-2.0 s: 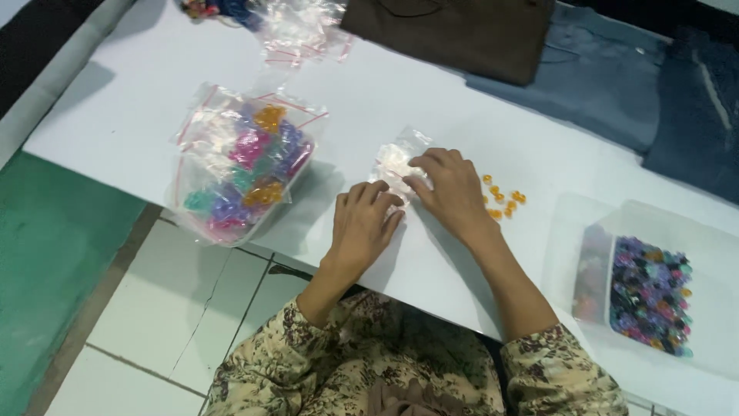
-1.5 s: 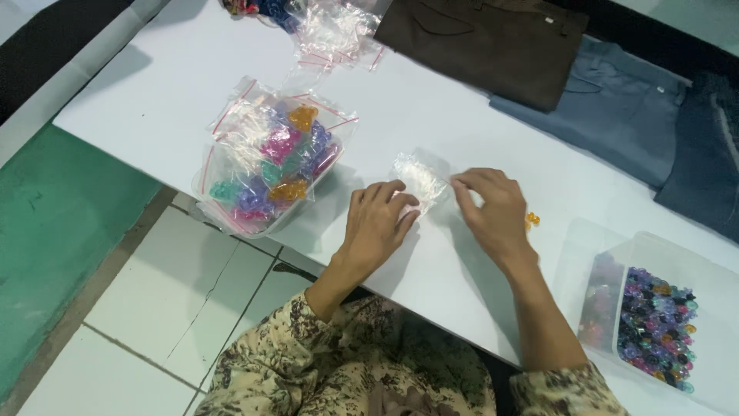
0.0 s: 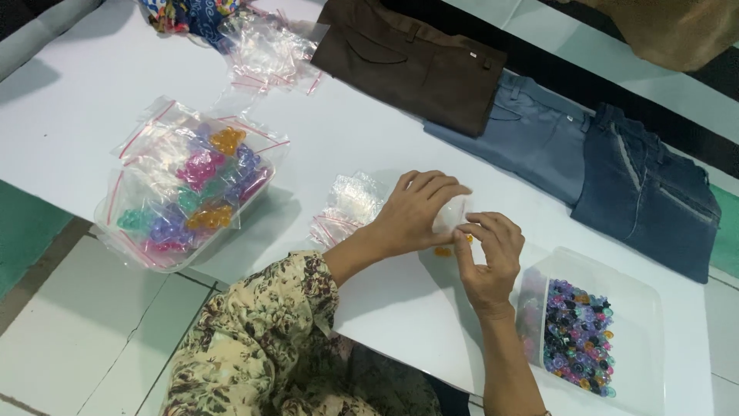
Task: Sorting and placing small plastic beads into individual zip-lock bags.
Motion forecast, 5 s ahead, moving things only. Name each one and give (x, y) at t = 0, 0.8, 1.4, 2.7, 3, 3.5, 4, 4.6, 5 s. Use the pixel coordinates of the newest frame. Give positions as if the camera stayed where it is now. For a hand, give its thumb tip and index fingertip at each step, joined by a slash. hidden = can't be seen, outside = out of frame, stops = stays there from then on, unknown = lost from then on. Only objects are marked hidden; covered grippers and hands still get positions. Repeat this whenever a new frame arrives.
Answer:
small clear zip-lock bag: (451, 216) (450, 202) (450, 203) (451, 214) (446, 204) (447, 203) (452, 214) (441, 188) (444, 194)
left hand: (457, 233)/(466, 190) (458, 217)/(459, 181) (457, 220)/(459, 182) (455, 229)/(460, 193) (452, 218)/(454, 183) (448, 215)/(452, 182) (451, 228)/(460, 192) (445, 203)/(443, 166) (451, 210)/(448, 172)
right hand: (456, 229)/(458, 228) (478, 222)/(476, 212) (441, 227)/(445, 236) (470, 212)/(469, 199) (475, 211)/(472, 199) (444, 237)/(442, 231) (466, 216)/(466, 209) (426, 251)/(421, 236) (432, 243)/(430, 236)

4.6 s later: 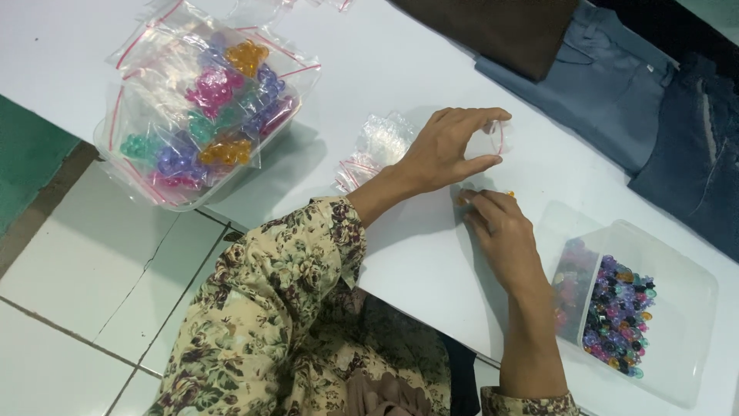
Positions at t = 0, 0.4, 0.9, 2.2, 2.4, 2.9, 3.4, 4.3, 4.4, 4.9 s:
small clear zip-lock bag: (487, 141) (491, 148) (500, 174) (500, 169) (500, 174) (500, 177) (499, 169) (500, 176) (500, 176) (499, 160)
orange plastic bead: hidden hidden hidden hidden hidden hidden hidden (525, 181) (491, 176) hidden
left hand: (497, 160)/(504, 114) (504, 169)/(509, 122) (511, 198)/(525, 148) (512, 194)/(523, 145) (512, 199)/(524, 151) (512, 202)/(526, 154) (510, 193)/(523, 144) (510, 200)/(525, 152) (510, 201)/(524, 153) (513, 185)/(522, 134)
right hand: (468, 213)/(464, 196) (474, 204)/(473, 197) (532, 183)/(542, 168) (511, 194)/(516, 188) (536, 181)/(541, 167) (530, 183)/(536, 165) (507, 192)/(520, 183) (528, 181)/(537, 167) (530, 183)/(540, 166) (522, 190)/(524, 182)

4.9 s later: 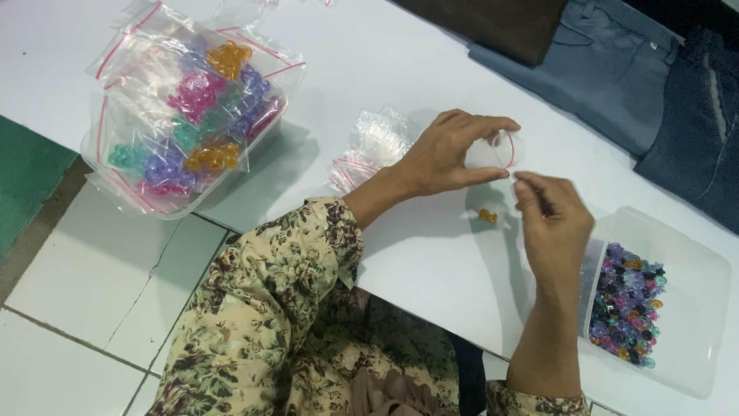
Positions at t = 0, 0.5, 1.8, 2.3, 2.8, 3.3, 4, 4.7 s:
small clear zip-lock bag: (494, 151) (495, 149) (487, 167) (512, 168) (510, 185) (505, 172) (497, 184) (492, 182)
left hand: (509, 176)/(516, 123) (508, 175)/(516, 122) (514, 166)/(496, 129) (508, 175)/(510, 167) (507, 191)/(505, 184) (507, 164)/(507, 164) (512, 167)/(514, 162) (512, 171)/(510, 174)
right hand: (519, 182)/(521, 173) (491, 217)/(483, 203) (486, 189)/(517, 156) (516, 171)/(515, 169) (530, 170)/(531, 177) (489, 180)/(495, 189) (519, 173)/(520, 168) (513, 178)/(516, 171)

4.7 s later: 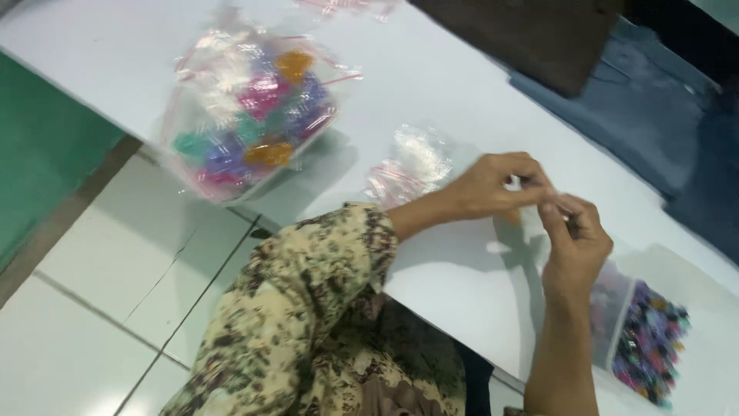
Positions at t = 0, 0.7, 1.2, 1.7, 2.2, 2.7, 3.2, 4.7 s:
small clear zip-lock bag: (525, 205) (502, 185) (231, 52) (249, 77) stops
left hand: (551, 196)/(548, 198) (512, 171)/(507, 176) (181, 18)/(169, 27) (184, 37)/outside (594, 279)/(628, 252) (628, 298)/(629, 298) (642, 295)/(644, 298) (618, 284)/(613, 294)
right hand: (548, 203)/(551, 197) (504, 200)/(505, 196) (242, 53)/(233, 15) (309, 44)/(306, 16) (652, 287)/(654, 269) (665, 349)/(660, 325) (673, 348)/(662, 320) (619, 329)/(621, 321)

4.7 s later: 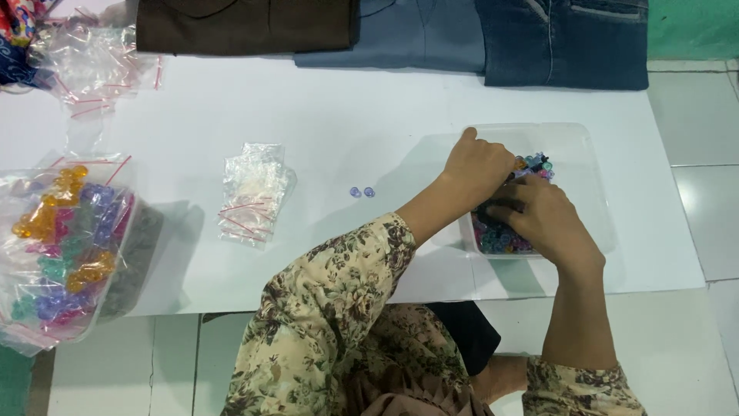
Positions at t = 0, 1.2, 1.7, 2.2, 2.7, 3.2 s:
purple plastic bead: hidden hidden (369, 190) (362, 196) (355, 201) (355, 201)
purple plastic bead: hidden hidden (406, 203) (379, 208) (356, 212) (356, 212)
left hand: (489, 166)/(489, 177) (483, 158)/(487, 159) (362, 199)/(359, 187) (385, 201)/(384, 187) (474, 187)/(489, 205) (483, 172)/(486, 177)
right hand: (488, 209)/(494, 200) (519, 194)/(516, 182) (395, 214)/(395, 200) (416, 211)/(409, 198) (546, 222)/(505, 206) (519, 197)/(520, 196)

